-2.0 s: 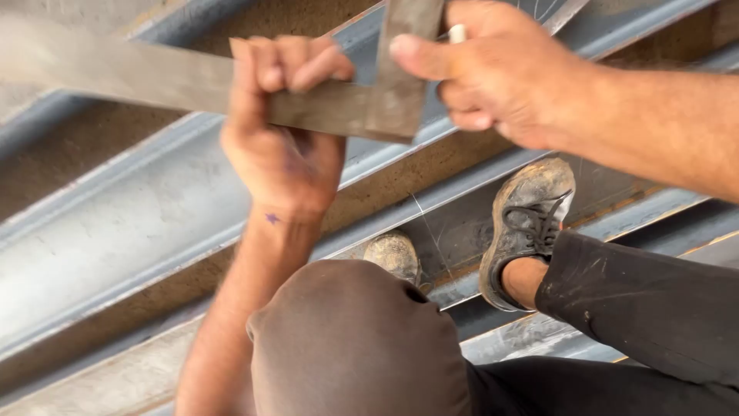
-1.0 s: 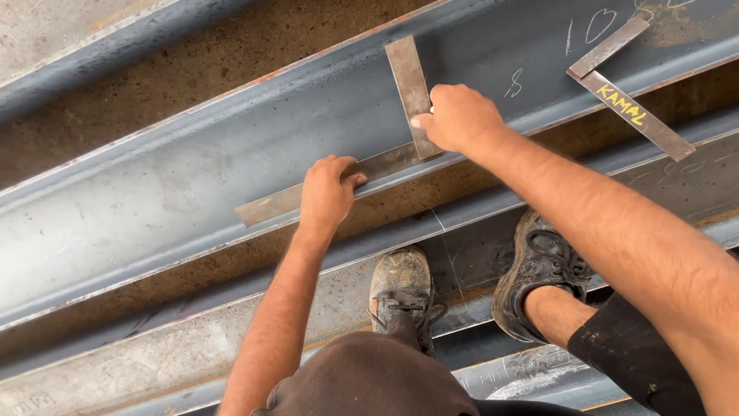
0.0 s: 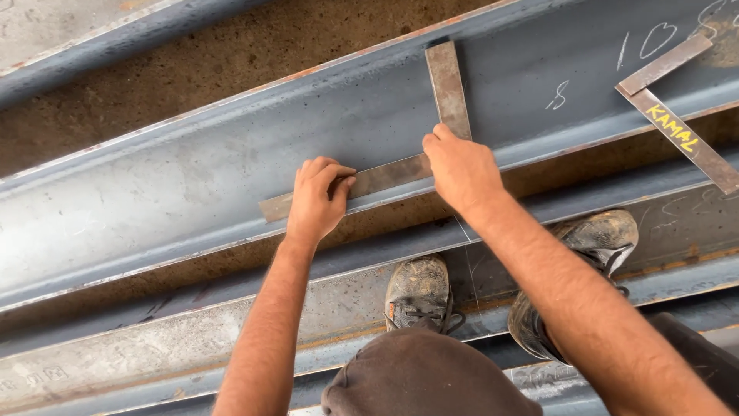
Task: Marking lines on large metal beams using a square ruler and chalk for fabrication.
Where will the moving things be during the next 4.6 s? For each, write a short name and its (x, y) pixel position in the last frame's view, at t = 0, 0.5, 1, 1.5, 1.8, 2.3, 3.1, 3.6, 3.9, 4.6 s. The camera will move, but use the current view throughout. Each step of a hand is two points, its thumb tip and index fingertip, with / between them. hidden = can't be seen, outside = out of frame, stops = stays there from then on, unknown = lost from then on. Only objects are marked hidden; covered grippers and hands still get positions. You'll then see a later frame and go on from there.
large steel try square: (393, 174) (378, 175) (370, 185) (368, 188) (369, 189) (370, 188) (381, 191) (385, 177) (382, 169) (387, 159)
white chalk stick: hidden hidden hidden hidden hidden hidden (499, 108) (442, 56) (428, 46) hidden
left hand: (351, 181)/(351, 174) (352, 180)/(346, 175) (343, 187)/(340, 186) (342, 189)/(340, 188) (342, 190)/(340, 189) (344, 191)/(339, 187) (368, 225)/(339, 186) (366, 212)/(338, 175) (366, 204)/(339, 170) (367, 195)/(339, 165)
right hand: (436, 163)/(435, 155) (413, 154)/(416, 147) (401, 169)/(407, 158) (403, 174)/(411, 155) (405, 177)/(413, 156) (406, 170)/(411, 159) (491, 105)/(495, 100) (453, 58)/(450, 51) (434, 54)/(432, 43) (461, 144)/(465, 150)

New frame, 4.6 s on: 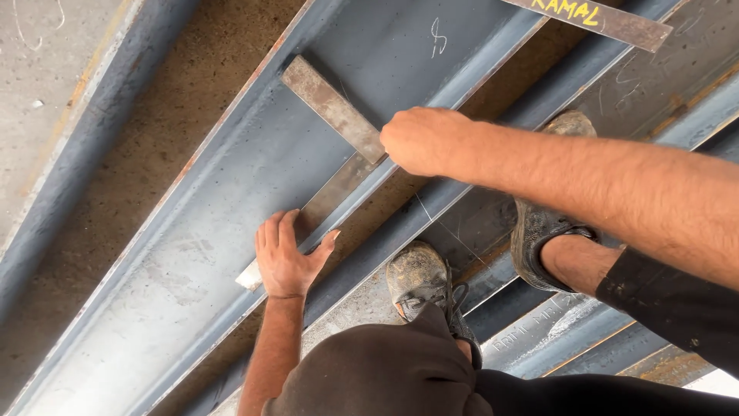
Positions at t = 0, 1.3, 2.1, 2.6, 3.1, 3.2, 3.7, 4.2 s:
large steel try square: (341, 187) (334, 188) (339, 184) (333, 191) (319, 217) (317, 230) (387, 233) (325, 57)
white chalk stick: hidden (366, 115) (488, 90) (561, 76) hidden hidden hidden hidden
left hand: (335, 230)/(295, 213) (334, 228)/(290, 211) (335, 227)/(294, 209) (327, 229)/(288, 213) (295, 243)/(264, 247) (295, 272)/(258, 275) (299, 279)/(266, 283) (408, 229)/(376, 166)
right hand: (404, 150)/(411, 153) (380, 132)/(375, 117) (401, 135)/(415, 137) (601, 20)/(605, 35) (613, 43)/(606, 52) (603, 52)/(604, 50) (506, 230)/(460, 190) (405, 161)/(403, 151)

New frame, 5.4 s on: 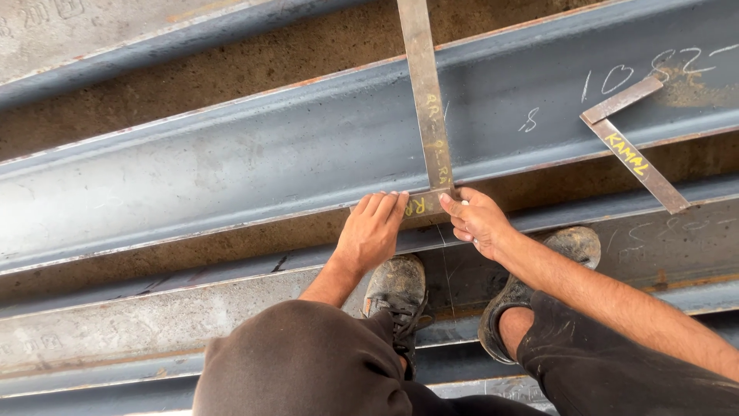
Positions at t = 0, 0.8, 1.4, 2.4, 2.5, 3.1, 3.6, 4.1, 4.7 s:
large steel try square: (428, 110) (428, 122) (415, 119) (419, 118) (421, 119) (425, 125) (427, 133) stops
small try square marked KAMAL: (624, 150) (624, 150) (624, 150) (558, 117) (528, 122) (460, 115) (453, 118) stops
right hand: (442, 194)/(441, 200) (443, 193)/(440, 200) (443, 195)/(440, 199) (558, 113)/(539, 102) (514, 119)/(515, 115) (463, 121)/(458, 113) (455, 125)/(453, 117) (458, 127)/(453, 115) (461, 128)/(458, 117)

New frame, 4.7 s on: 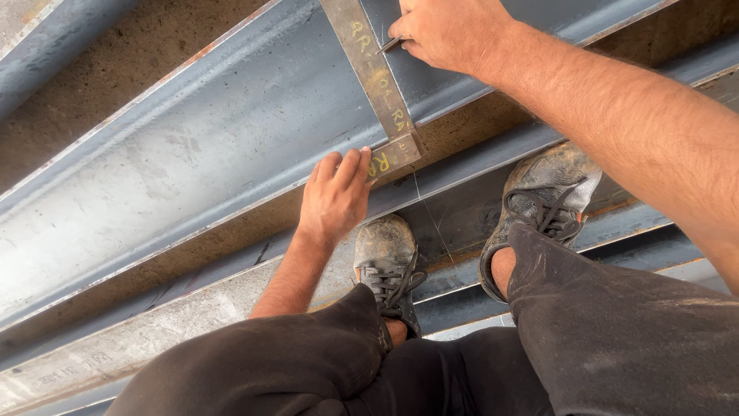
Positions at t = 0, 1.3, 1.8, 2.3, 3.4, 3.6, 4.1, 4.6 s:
large steel try square: (372, 69) (373, 72) (372, 72) (366, 69) (357, 75) stops
small try square marked KAMAL: (390, 45) (390, 44) (388, 43) (381, 40) (382, 6) stops
white chalk stick: hidden hidden hidden hidden (417, 99) (416, 113) (406, 131) (406, 119)
left hand: (368, 183)/(366, 147) (366, 183)/(364, 146) (362, 183)/(364, 144) (362, 181)/(360, 143) (354, 177)/(349, 143) (353, 176)/(349, 142) (347, 173)/(345, 142) (348, 171)/(345, 139)
right hand: (405, 48)/(397, 34) (402, 39)/(416, 35) (400, 37)/(406, 33) (397, 39)/(400, 30) (417, 106)/(419, 95) (418, 117)/(416, 105) (405, 147)/(402, 128) (407, 127)/(400, 111)

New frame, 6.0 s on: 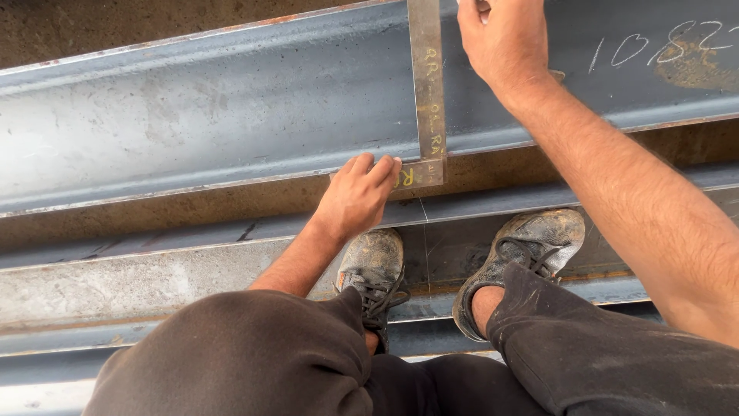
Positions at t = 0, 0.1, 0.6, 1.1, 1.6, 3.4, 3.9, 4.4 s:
large steel try square: (428, 90) (429, 89) (429, 86) (431, 82) (444, 69) (131, 320) (233, 292) (157, 257)
small try square marked KAMAL: (557, 76) (557, 76) (557, 76) (557, 76) (557, 76) outside outside hidden
white chalk stick: (480, 6) (474, 6) (468, 28) (462, 50) (501, 249) hidden hidden hidden
left hand: (379, 186)/(395, 157) (379, 186)/(395, 157) (381, 186)/(397, 156) (382, 184)/(398, 153) (396, 202)/(408, 185) (179, 364)/(193, 377) (242, 350)/(249, 368) (165, 296)/(178, 318)
right hand: outside/(466, 5) outside/(464, 4) outside/(475, 14) (463, 53)/(458, 45) (510, 256)/(506, 241) outside unknown

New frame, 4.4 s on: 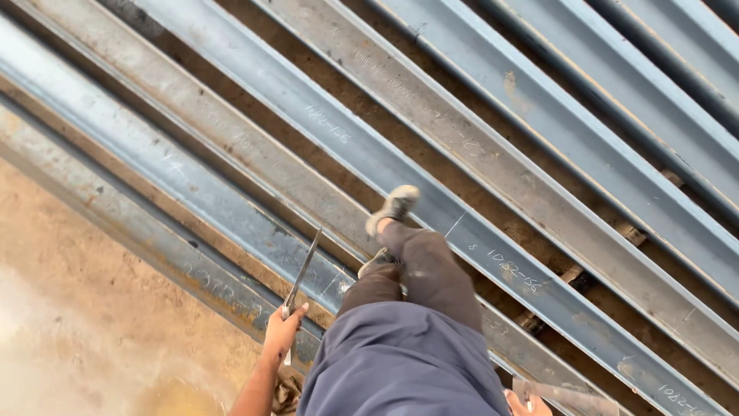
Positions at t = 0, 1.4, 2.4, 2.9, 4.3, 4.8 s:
large steel try square: (300, 277) (285, 302) (265, 233) (229, 213) hidden (375, 24)
small try square marked KAMAL: (554, 395) (550, 259) (526, 271) (549, 286) (515, 260) (473, 266)
white chalk stick: hidden hidden (491, 298) (531, 309) hidden hidden
left hand: (305, 306)/(301, 316) (290, 319)/(295, 333) (270, 262)/(269, 278) (243, 243)/(243, 252) unknown
right hand: (507, 391)/(513, 398) (516, 270)/(518, 280) (485, 281)/(497, 296) (518, 296)/(521, 296) (498, 265)/(482, 270) (460, 272)/(447, 282)

